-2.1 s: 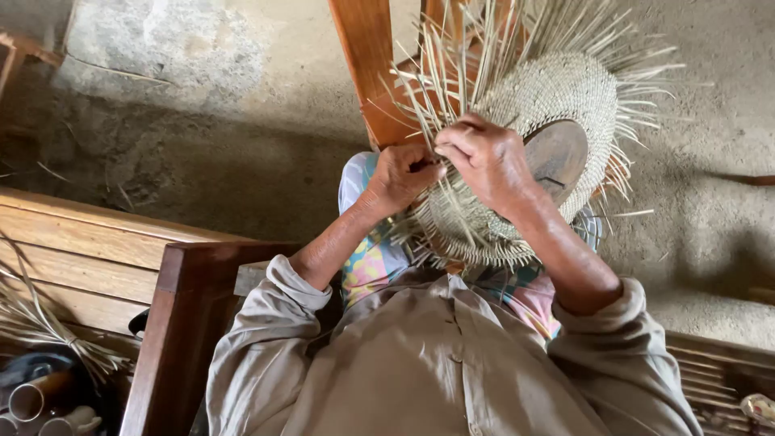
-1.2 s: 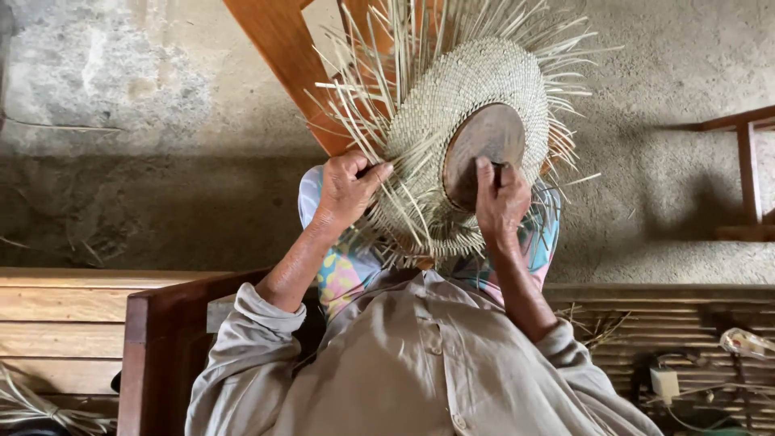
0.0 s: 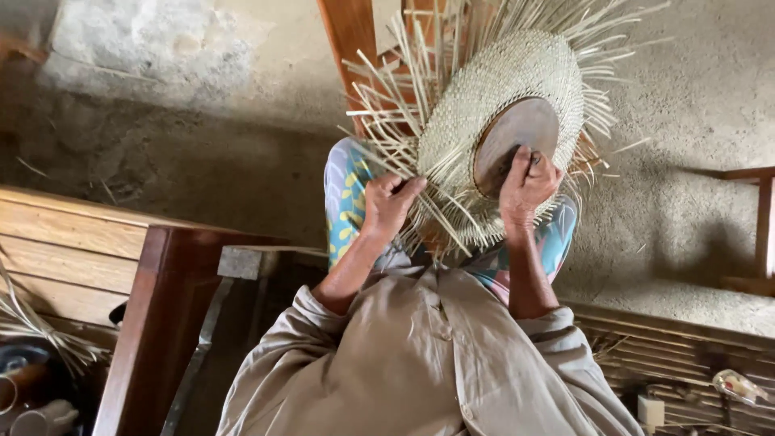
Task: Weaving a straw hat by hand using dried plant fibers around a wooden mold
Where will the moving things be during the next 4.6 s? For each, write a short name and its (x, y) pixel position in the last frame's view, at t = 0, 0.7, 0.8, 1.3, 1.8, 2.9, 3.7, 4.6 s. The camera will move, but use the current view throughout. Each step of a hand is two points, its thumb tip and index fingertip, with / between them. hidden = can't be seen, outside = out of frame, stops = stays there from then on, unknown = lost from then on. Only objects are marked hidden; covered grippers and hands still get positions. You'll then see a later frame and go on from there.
left hand: (421, 184)/(416, 193) (418, 188)/(407, 187) (417, 189)/(405, 187) (416, 188)/(410, 183) (412, 187)/(403, 192) (407, 186)/(401, 189) (414, 186)/(411, 181) (415, 180)/(415, 177)
right hand: (530, 146)/(521, 174) (415, 184)/(407, 175) (420, 187)/(415, 180) (416, 189)/(414, 185) (409, 213)/(394, 198) (432, 182)/(421, 185) (410, 174)/(404, 170) (407, 178)/(414, 173)

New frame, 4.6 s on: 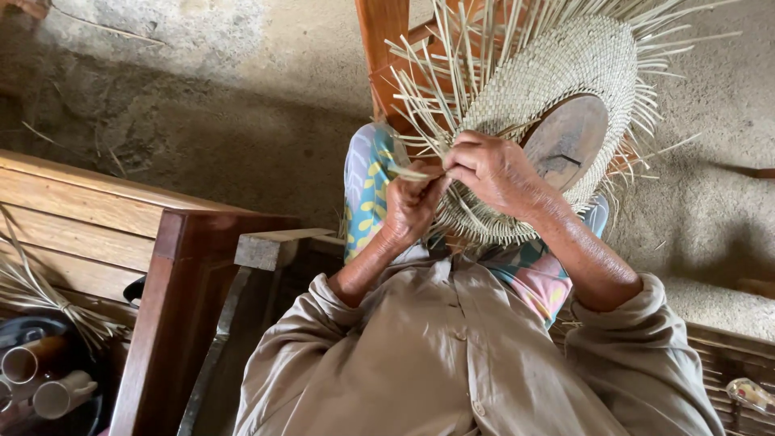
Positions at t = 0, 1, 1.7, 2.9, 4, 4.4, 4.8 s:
left hand: (450, 177)/(450, 173) (442, 179)/(440, 171) (439, 183)/(438, 184) (433, 173)/(436, 176) (440, 169)/(437, 172) (438, 168)/(428, 181) (452, 165)/(438, 164)
right hand: (443, 175)/(450, 170) (448, 178)/(438, 168) (437, 195)/(448, 190) (440, 175)/(438, 176) (436, 163)/(440, 157) (466, 191)/(467, 195) (450, 176)/(439, 166)

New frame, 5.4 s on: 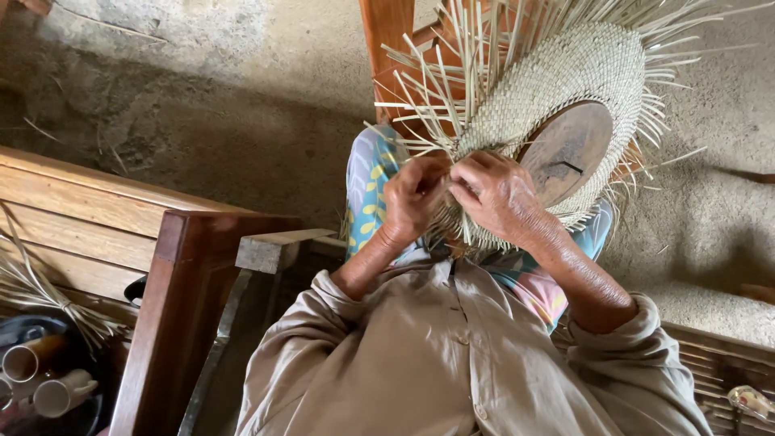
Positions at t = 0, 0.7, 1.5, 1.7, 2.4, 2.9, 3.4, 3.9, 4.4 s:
right hand: (453, 180)/(454, 178) (438, 192)/(449, 187) (443, 169)/(439, 168) (454, 175)/(448, 177) (459, 176)/(453, 178) (455, 173)/(452, 173) (457, 181)/(453, 181) (460, 186)/(459, 183) (455, 167)/(448, 159)

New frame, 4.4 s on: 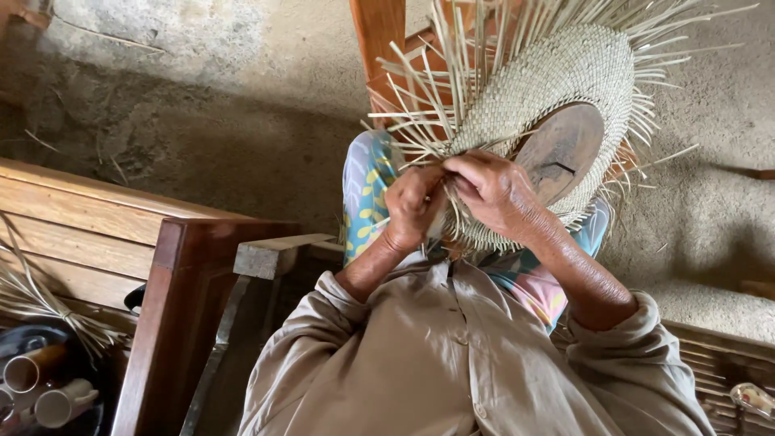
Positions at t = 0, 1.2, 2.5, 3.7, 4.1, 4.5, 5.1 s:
left hand: (445, 179)/(443, 169) (435, 172)/(426, 177) (443, 173)/(438, 170) (446, 173)/(438, 166) (441, 167)/(419, 176) (442, 168)/(423, 172) (436, 169)/(428, 174)
right hand: (447, 170)/(440, 162) (473, 145)/(471, 144) (446, 153)/(448, 164) (451, 174)/(445, 163) (395, 217)/(398, 210) (432, 182)/(448, 182) (474, 151)/(471, 146)

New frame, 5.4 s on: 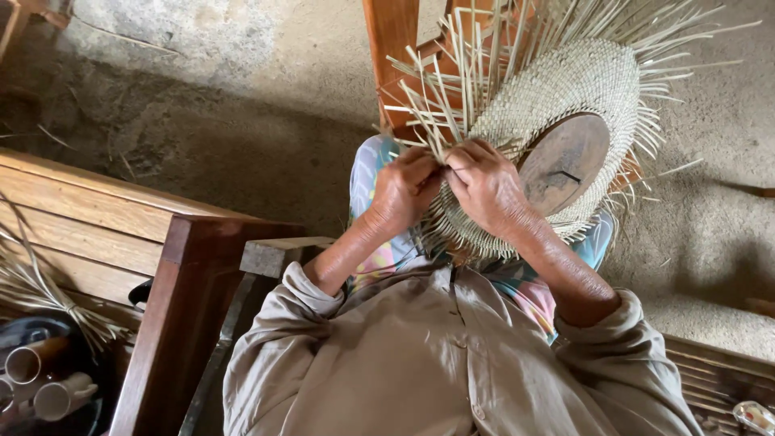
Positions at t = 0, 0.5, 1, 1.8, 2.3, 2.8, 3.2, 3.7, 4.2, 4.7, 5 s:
left hand: (446, 174)/(438, 175) (446, 176)/(439, 172) (448, 170)/(442, 170) (449, 166)/(440, 177) (458, 168)/(443, 168) (451, 172)/(445, 161) (444, 171)/(432, 175) (439, 173)/(440, 170) (438, 173)/(434, 173) (441, 173)/(438, 167) (449, 168)/(448, 172)
right hand: (447, 166)/(444, 161) (442, 156)/(444, 159) (460, 167)/(453, 173) (450, 165)/(462, 167) (467, 186)/(457, 184) (454, 177)/(452, 174) (417, 209)/(402, 197) (449, 176)/(456, 185) (445, 165)/(437, 157) (448, 155)/(442, 160) (458, 165)/(452, 167)

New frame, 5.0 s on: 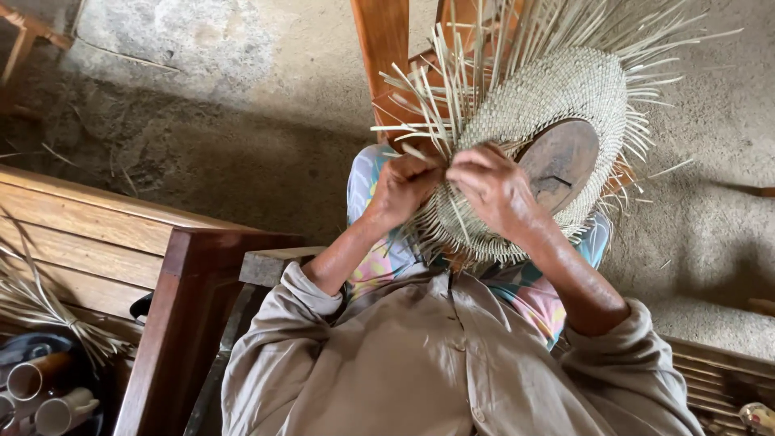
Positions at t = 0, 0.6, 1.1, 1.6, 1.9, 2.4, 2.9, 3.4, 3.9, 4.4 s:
right hand: (453, 173)/(447, 176) (450, 175)/(449, 158) (466, 192)/(453, 184) (456, 173)/(444, 162) (411, 199)/(401, 193) (430, 185)/(449, 187) (436, 184)/(446, 185) (439, 178)/(455, 197) (479, 145)/(478, 145) (445, 174)/(441, 178)

